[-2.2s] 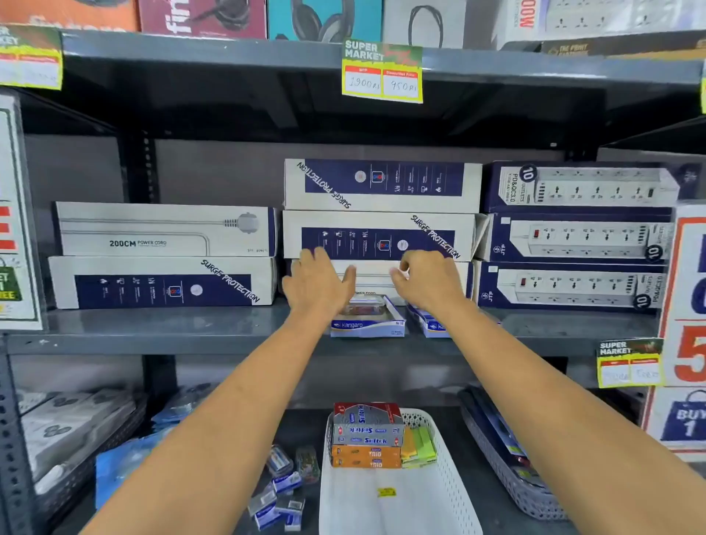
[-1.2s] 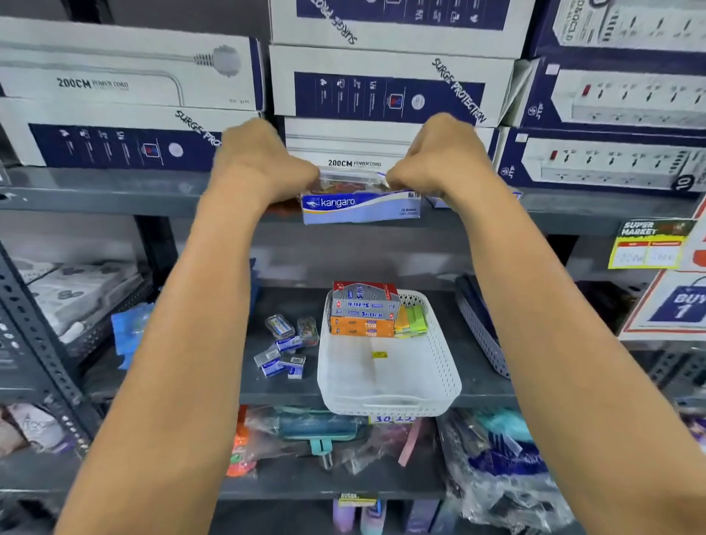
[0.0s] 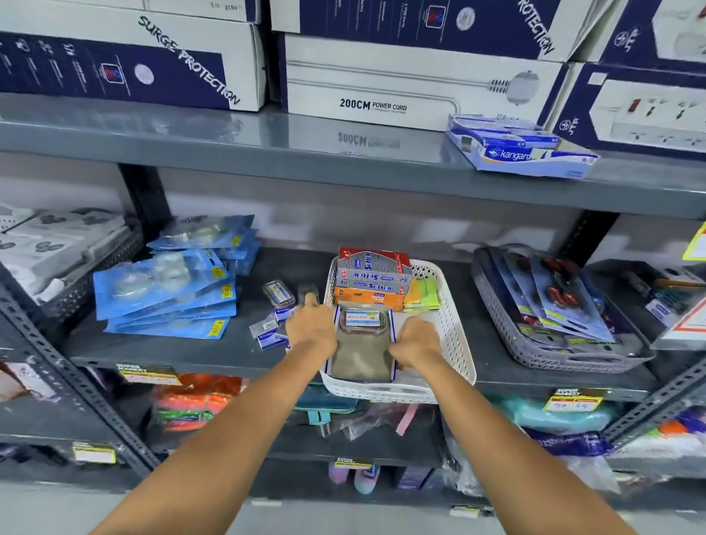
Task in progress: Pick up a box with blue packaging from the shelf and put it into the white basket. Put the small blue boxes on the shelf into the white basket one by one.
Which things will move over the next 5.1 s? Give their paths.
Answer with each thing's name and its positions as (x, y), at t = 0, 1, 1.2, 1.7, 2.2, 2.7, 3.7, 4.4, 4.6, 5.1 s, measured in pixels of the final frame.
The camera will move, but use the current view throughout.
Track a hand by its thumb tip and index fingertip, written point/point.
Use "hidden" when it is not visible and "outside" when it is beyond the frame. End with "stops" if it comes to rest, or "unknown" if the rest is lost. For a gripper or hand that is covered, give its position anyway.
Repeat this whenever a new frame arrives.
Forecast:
blue Kangaro carton filled with staple boxes: (518, 149) (518, 149) (518, 149) (537, 145) (531, 144) (519, 147) (454, 330) (423, 350) (418, 360) (420, 358)
left hand: (332, 343)/(314, 316) (347, 307)/(331, 307) (404, 189)/(391, 212) (477, 126)/(486, 140) (469, 126)/(470, 138) (435, 119)/(437, 142) (420, 314)/(408, 331) (406, 352)/(395, 342) (398, 352)/(389, 344) (370, 337)/(366, 331)
right hand: (394, 353)/(396, 346) (406, 310)/(420, 330) (494, 217)/(504, 256) (552, 103)/(556, 142) (545, 128)/(574, 137) (536, 114)/(557, 131) (470, 312)/(493, 332) (445, 340)/(454, 339) (447, 352)/(448, 344) (445, 340)/(446, 340)

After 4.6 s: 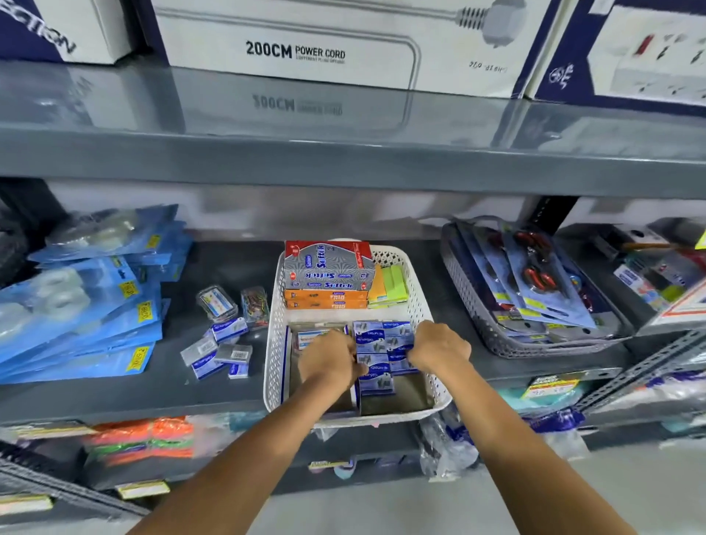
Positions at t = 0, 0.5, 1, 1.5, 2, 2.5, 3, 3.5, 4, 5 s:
pair of small blue staple boxes: (236, 360) (236, 360) (236, 360) (238, 365) (239, 361) (247, 360) (254, 351) (262, 341) (270, 330) (400, 375)
left hand: (364, 363)/(354, 353) (329, 356)/(324, 347) (213, 406)/(161, 338) (216, 403)/(173, 335) (218, 404)/(176, 338) (217, 405)/(176, 337) (219, 406)/(177, 348) (217, 409)/(175, 355) (218, 408)/(178, 340) (244, 408)/(205, 346)
right hand: (420, 357)/(421, 345) (417, 345)/(418, 344) (249, 327)/(256, 320) (211, 363)/(221, 337) (236, 348)/(238, 349) (248, 351)/(251, 329) (223, 361)/(232, 334) (226, 353)/(232, 336) (284, 344)/(269, 325) (426, 383)/(397, 365)

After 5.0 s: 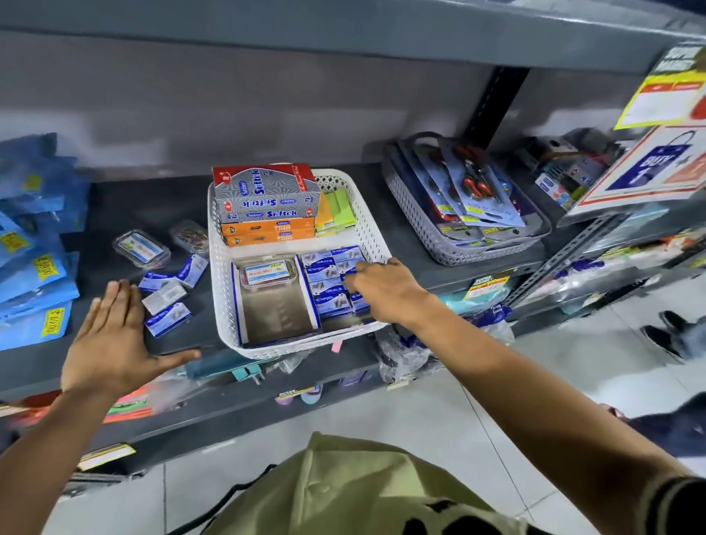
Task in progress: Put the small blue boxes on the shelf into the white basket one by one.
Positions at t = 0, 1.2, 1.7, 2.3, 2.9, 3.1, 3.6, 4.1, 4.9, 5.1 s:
pair of small blue staple boxes: (167, 308) (167, 308) (160, 315) (162, 322) (152, 319) (158, 301) (280, 261) (348, 309) (343, 315) (345, 314)
left hand: (199, 350)/(137, 297) (183, 349)/(100, 294) (184, 349)/(103, 294) (183, 349)/(102, 293) (186, 349)/(103, 293) (191, 347)/(108, 292) (232, 338)/(172, 290) (236, 335)/(179, 288) stops
right hand: (381, 295)/(352, 284) (162, 281)/(154, 275) (159, 303)/(152, 299) (170, 330)/(153, 310) (157, 328)/(164, 312) (159, 312)/(164, 295) (275, 276)/(269, 246) (354, 314)/(334, 294) (338, 304)/(335, 307) (349, 307)/(359, 300)

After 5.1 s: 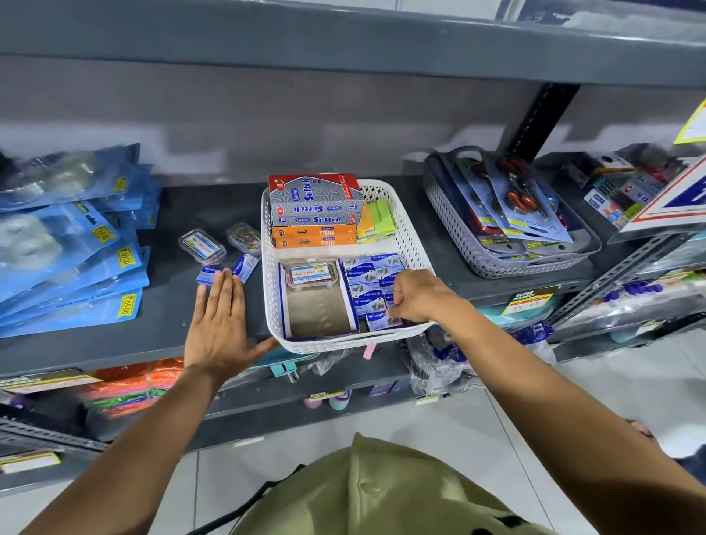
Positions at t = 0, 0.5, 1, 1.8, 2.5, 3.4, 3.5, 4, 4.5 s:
pair of small blue staple boxes: (228, 271) (228, 271) (228, 271) (228, 271) (233, 275) (231, 245) (257, 239) (389, 277) (402, 312)
left hand: (281, 330)/(233, 280) (282, 331)/(234, 281) (281, 330)/(233, 281) (238, 341)/(173, 285) (239, 338)/(176, 285) (241, 336)/(177, 283) (243, 338)/(180, 281) (297, 333)/(252, 272) (299, 333)/(254, 273)
right hand: (387, 312)/(397, 306) (342, 318)/(387, 280) (348, 325)/(385, 266) (240, 264)/(219, 245) (241, 271)/(238, 259) (219, 261)/(235, 251) (248, 253)/(259, 244) (381, 291)/(375, 265) (419, 314)/(408, 295)

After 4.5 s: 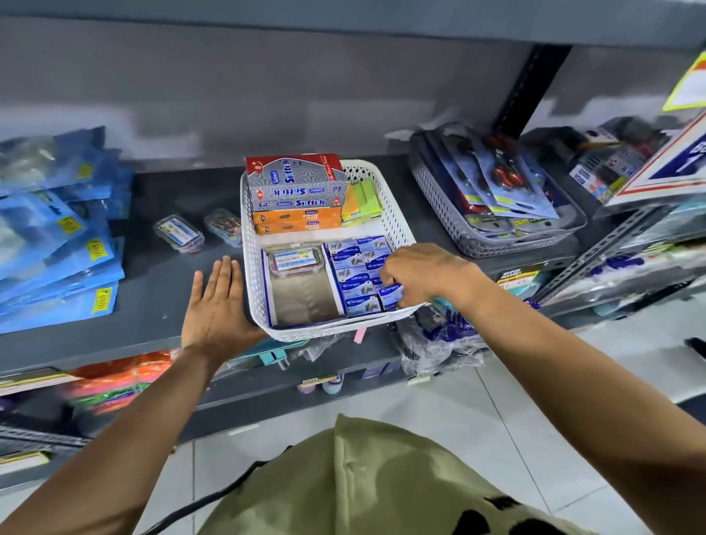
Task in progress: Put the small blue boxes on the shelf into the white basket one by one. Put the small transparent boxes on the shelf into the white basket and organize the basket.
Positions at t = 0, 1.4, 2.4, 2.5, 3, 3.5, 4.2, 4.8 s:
small clear box of coloured pins: (179, 234) (179, 234) (168, 232) (168, 234) (187, 236) (247, 246) (291, 289) (292, 280)
left hand: (285, 321)/(236, 261) (268, 325)/(220, 267) (229, 314)/(175, 261) stops
right hand: (407, 296)/(396, 277) (349, 279)/(362, 270) (170, 249)/(174, 230) (168, 247)/(174, 232) (192, 209)/(191, 230) (245, 217)/(233, 238) (260, 282)/(293, 277) (292, 291)/(292, 263)

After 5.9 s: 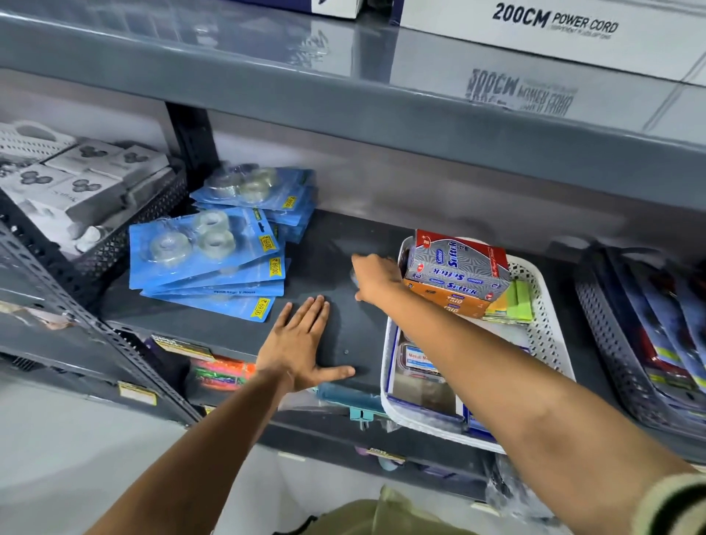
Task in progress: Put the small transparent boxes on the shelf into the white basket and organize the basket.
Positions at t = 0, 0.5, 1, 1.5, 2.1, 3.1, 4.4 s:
nearly empty blue Kangaro carton: (425, 378) (425, 378) (425, 378) (425, 378) (425, 378) (424, 369) (441, 350)
blue Kangaro carton filled with staple boxes: (480, 419) (480, 419) (480, 419) (480, 419) (480, 419) (506, 394) (509, 365)
small clear box of coloured pins: (359, 276) (373, 283) (442, 391) (431, 395) (424, 395) (457, 395) (457, 395)
left hand: (352, 367)/(325, 297) (352, 367)/(326, 299) (351, 365)/(325, 299) (352, 365)/(325, 299) (351, 364)/(324, 299) (441, 414)/(445, 330) (389, 356)/(407, 335)
right hand: (361, 294)/(360, 267) (373, 266)/(363, 272) (439, 374)/(435, 369) (425, 377)/(426, 368) (416, 376)/(406, 356) (512, 432)/(492, 351) (582, 400)/(554, 370)

